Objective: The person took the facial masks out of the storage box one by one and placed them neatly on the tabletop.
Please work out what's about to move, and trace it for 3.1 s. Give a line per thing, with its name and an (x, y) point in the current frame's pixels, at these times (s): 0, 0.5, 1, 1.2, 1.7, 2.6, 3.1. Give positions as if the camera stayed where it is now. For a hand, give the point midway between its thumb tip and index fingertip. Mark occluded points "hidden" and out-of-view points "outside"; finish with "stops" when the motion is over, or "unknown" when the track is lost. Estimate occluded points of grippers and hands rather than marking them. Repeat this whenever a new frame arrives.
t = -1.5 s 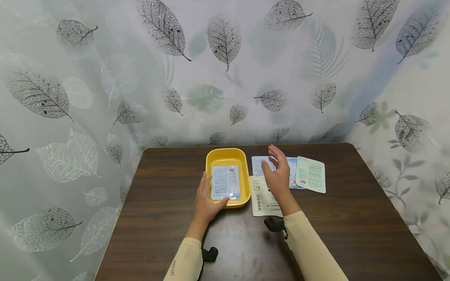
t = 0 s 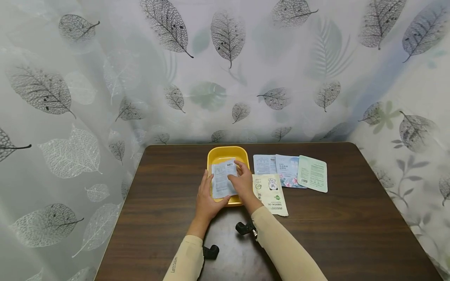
pale blue facial mask packet: (225, 179) (224, 177) (224, 175) (226, 173) (240, 158) (285, 185) (292, 191)
right hand: (233, 168) (229, 169) (231, 166) (233, 165) (245, 153) (294, 174) (305, 188)

